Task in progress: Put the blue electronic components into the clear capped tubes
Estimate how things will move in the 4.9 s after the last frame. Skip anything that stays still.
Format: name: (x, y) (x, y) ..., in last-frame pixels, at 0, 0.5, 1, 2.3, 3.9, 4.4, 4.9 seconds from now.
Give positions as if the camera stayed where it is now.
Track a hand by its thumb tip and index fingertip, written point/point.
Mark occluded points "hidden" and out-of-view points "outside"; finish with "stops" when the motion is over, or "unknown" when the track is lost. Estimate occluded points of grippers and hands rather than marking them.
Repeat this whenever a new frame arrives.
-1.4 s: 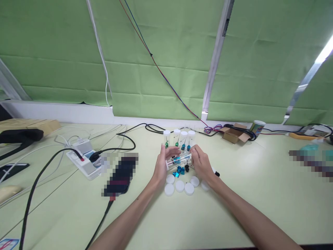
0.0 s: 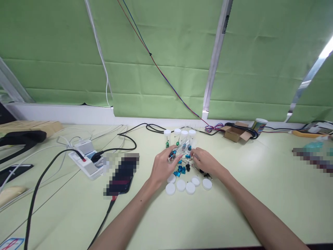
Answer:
clear plastic tube: (180, 151) (180, 152) (179, 152) (182, 154) (183, 159) (186, 160) (185, 161)
blue electronic component: (173, 154) (175, 155) (173, 156) (176, 157) (179, 160) (181, 161) (181, 162)
thin metal pin: hidden (193, 161) (193, 145) (192, 149) hidden hidden hidden
left hand: (181, 156)/(179, 147) (182, 157)/(181, 149) (180, 158)/(179, 149) (184, 159)/(182, 150) (188, 163)/(187, 155) (189, 164)/(188, 156) (189, 166)/(189, 155)
right hand: (194, 156)/(191, 157) (193, 161)/(192, 163) (196, 146)/(195, 148) (195, 145)/(195, 149) unknown

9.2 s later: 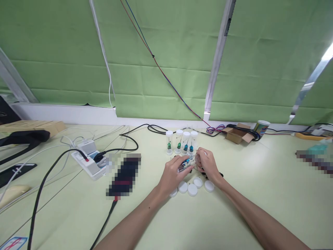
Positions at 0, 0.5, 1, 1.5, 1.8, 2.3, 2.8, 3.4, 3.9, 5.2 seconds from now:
clear plastic tube: (187, 163) (187, 161) (187, 155) (191, 154) (191, 154) (200, 149) (205, 145) (200, 145) stops
white tube cap: (205, 153) (204, 151) (201, 144) (201, 144) (201, 144) (210, 138) (210, 134) (204, 135) stops
blue electronic component: (186, 162) (184, 160) (183, 156) (185, 157) (186, 157) (196, 152) (203, 147) (198, 148) stops
left hand: (192, 167)/(191, 158) (191, 165)/(189, 156) (188, 158)/(186, 154) (191, 162)/(188, 152) (191, 161)/(188, 152) (187, 157)/(184, 147) (185, 157)/(187, 154) (185, 159)/(187, 156) (183, 159)/(186, 158) (178, 160)/(180, 162)
right hand: (197, 152)/(201, 157) (196, 146)/(198, 154) (198, 146)/(196, 141) (194, 150)/(196, 138) (195, 150)/(196, 139) (203, 145)/(208, 134) (206, 141)/(213, 130) (201, 143)/(205, 132) (200, 145)/(205, 132) (187, 160)/(184, 159)

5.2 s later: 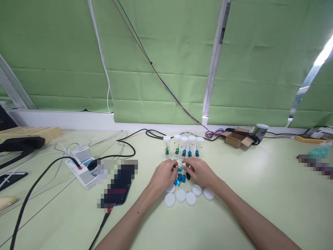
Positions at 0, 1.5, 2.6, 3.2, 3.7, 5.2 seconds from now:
blue electronic component: (180, 169) (179, 168) (177, 163) (173, 159) (174, 159) (177, 162)
left hand: (177, 167)/(179, 168) (179, 170)/(183, 169) (180, 161)/(178, 160) (177, 159)/(177, 158) (178, 160)/(177, 158) (180, 163)/(181, 160)
right hand: (186, 167)/(182, 166) (185, 170)/(179, 165) (182, 168)/(179, 165) (197, 157)/(192, 155) (197, 160)/(193, 161) (194, 161)/(194, 165)

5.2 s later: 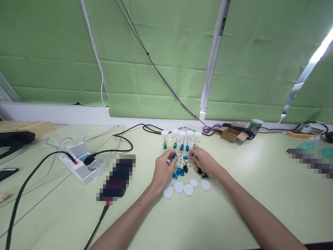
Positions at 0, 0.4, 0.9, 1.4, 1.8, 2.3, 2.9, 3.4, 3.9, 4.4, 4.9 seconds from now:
right hand: (191, 156)/(191, 159) (191, 151)/(190, 153) (190, 151)/(190, 153) (189, 152)/(189, 154) (189, 152)/(189, 155) (189, 153)/(189, 155) (189, 154)/(187, 156) (188, 154)/(185, 156) (189, 152)/(183, 144) stops

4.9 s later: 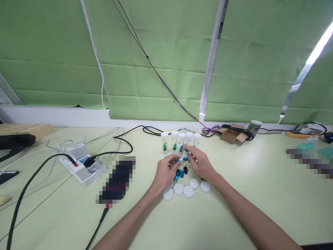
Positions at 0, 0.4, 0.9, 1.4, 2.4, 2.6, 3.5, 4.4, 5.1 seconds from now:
blue electronic component: (177, 160) (175, 159) (173, 155) (174, 156) stops
white tube cap: (194, 183) (194, 183) (194, 183) (194, 183) (194, 183) (194, 185) (192, 170) stops
left hand: (180, 161)/(181, 159) (179, 160)/(180, 158) (177, 155)/(176, 153) (178, 157)/(177, 155) stops
right hand: (189, 154)/(182, 144) (189, 154)/(183, 144) (189, 156)/(185, 157) (193, 157)/(193, 161) (189, 181)/(193, 178) (191, 189)/(195, 181) (190, 177)/(192, 172) (198, 177)/(200, 178) (200, 180)/(199, 180)

